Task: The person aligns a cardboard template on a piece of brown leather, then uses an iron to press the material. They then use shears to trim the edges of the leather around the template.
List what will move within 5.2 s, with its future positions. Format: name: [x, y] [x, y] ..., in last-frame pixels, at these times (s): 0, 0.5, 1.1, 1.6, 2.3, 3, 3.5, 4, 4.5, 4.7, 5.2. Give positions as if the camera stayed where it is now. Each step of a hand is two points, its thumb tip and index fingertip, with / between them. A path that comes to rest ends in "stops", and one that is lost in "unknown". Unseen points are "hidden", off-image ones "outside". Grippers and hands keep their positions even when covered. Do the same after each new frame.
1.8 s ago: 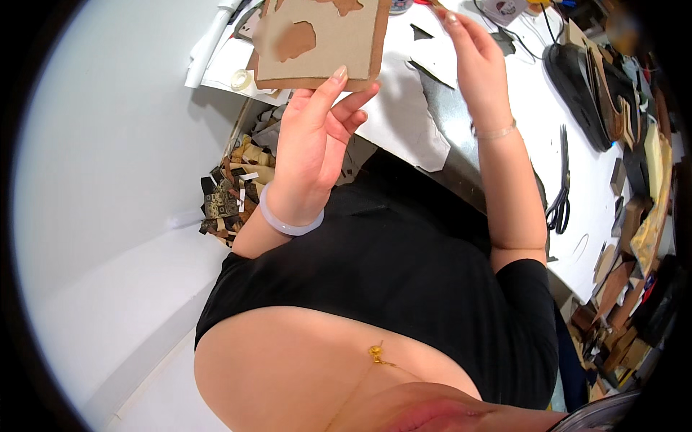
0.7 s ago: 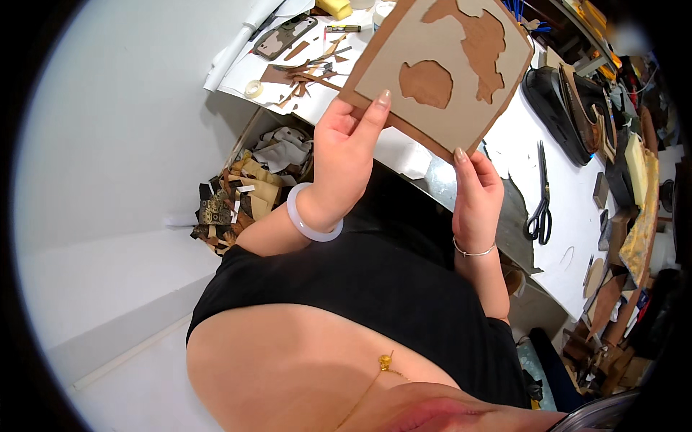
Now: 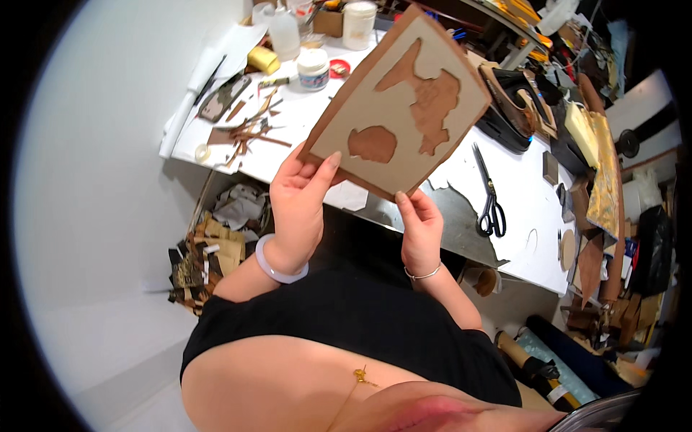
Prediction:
brown leather piece with cardboard template: [398, 106] [384, 123] [380, 173] [374, 186] [357, 146] [254, 129] [341, 119] [388, 156] [388, 165] [386, 167] [383, 170]
large black shears: [490, 192] [490, 192] [490, 192] [494, 198] [447, 246] [464, 237] [438, 238] [425, 252] [430, 254] stops
left hand: [332, 157]/[325, 133] [320, 149]/[316, 138] [374, 187]/[376, 188] [366, 205]/[369, 208] [346, 143]/[367, 130] [280, 180]/[273, 181] [342, 134]/[362, 122] [372, 141]/[369, 139] [380, 145]/[373, 145] stops
right hand: [400, 198]/[396, 192] [406, 193]/[397, 185] [441, 192]/[445, 182] [487, 224]/[501, 216] [446, 301]/[447, 283] [457, 286]/[452, 273] [445, 289]/[439, 270] [433, 310]/[433, 280] stops

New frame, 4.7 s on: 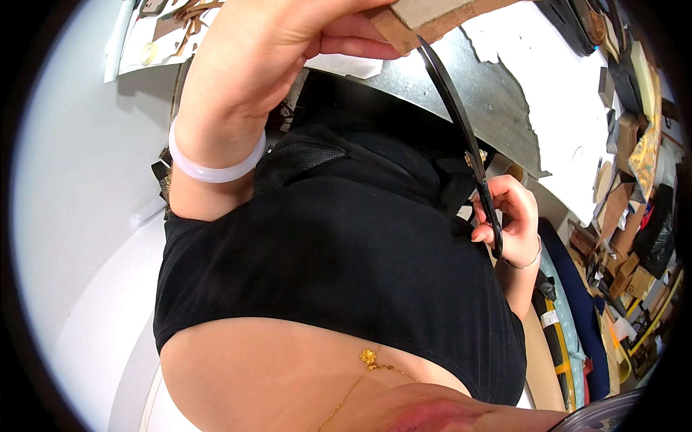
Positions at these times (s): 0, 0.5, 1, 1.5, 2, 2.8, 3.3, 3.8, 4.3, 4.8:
brown leather piece with cardboard template: [432, 14] [429, 17] [429, 18] [427, 19] [429, 18] [445, 1] [459, 25] [455, 23] [450, 26] [449, 33]
large black shears: [474, 157] [474, 158] [473, 162] [474, 162] [474, 163] [490, 167] [484, 175] stops
right hand: [469, 248]/[479, 197] [469, 246]/[478, 198] [465, 249]/[478, 201] [465, 249]/[477, 200] [467, 250]/[477, 201] [491, 268]/[485, 204] [470, 263]/[483, 212] [472, 258]/[486, 211] [472, 255]/[488, 208] [470, 251]/[489, 210]

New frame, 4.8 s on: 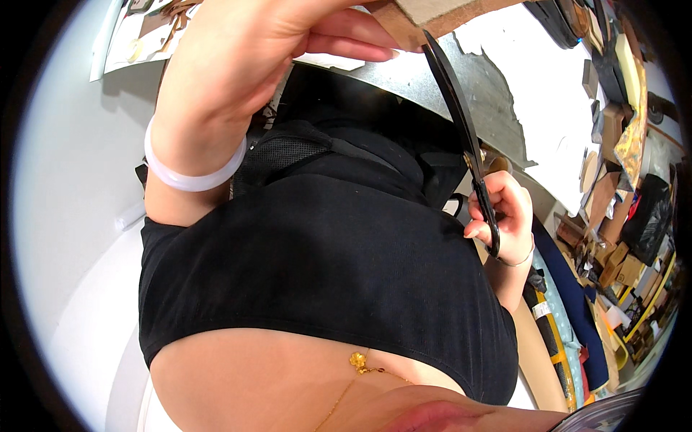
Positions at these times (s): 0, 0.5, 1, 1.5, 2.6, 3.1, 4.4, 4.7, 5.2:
brown leather piece with cardboard template: [435, 12] [435, 14] [439, 12] [437, 8] [439, 12] [439, 11] [306, 35] [295, 45] [294, 1]
large black shears: [472, 158] [473, 157] [473, 156] [476, 159] [476, 160] [475, 160] [500, 160] [489, 171] [462, 147]
left hand: outside outside outside outside outside outside [311, 64]/[321, 66] [306, 82]/[315, 78] [327, 46]/[342, 53]
right hand: [462, 239]/[478, 198] [461, 237]/[478, 196] [463, 240]/[479, 197] [471, 245]/[480, 198] [465, 239]/[482, 199] [463, 236]/[482, 199] [481, 232]/[463, 185] [466, 238]/[456, 196] [427, 222]/[434, 183]

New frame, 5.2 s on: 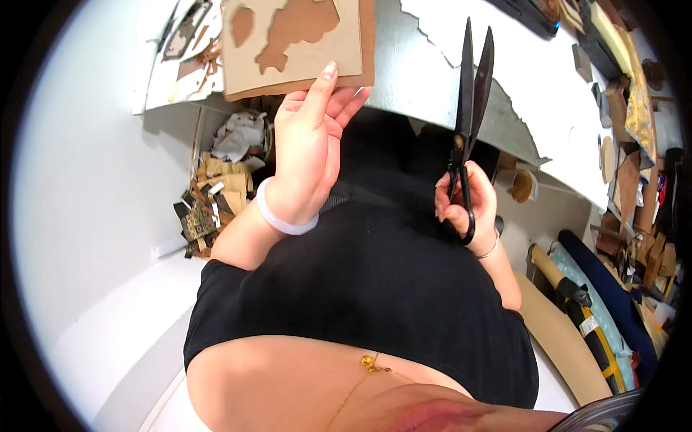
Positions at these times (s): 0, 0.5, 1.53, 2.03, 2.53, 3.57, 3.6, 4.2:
brown leather piece with cardboard template: [297, 38] outside outside outside outside [379, 95] [374, 94] [346, 80]
large black shears: [462, 143] [428, 113] [422, 122] [421, 123] [421, 123] [525, 177] [520, 174] [466, 165]
left hand: [327, 68]/[340, 73] outside outside outside outside [306, 94]/[321, 98] [295, 89]/[313, 93] [339, 101]/[348, 102]
right hand: [441, 217]/[445, 184] [398, 219]/[412, 160] [380, 195]/[410, 165] [380, 193]/[411, 167] [381, 189]/[413, 167] [492, 210]/[490, 192] [488, 209]/[486, 193] [452, 233]/[451, 200]

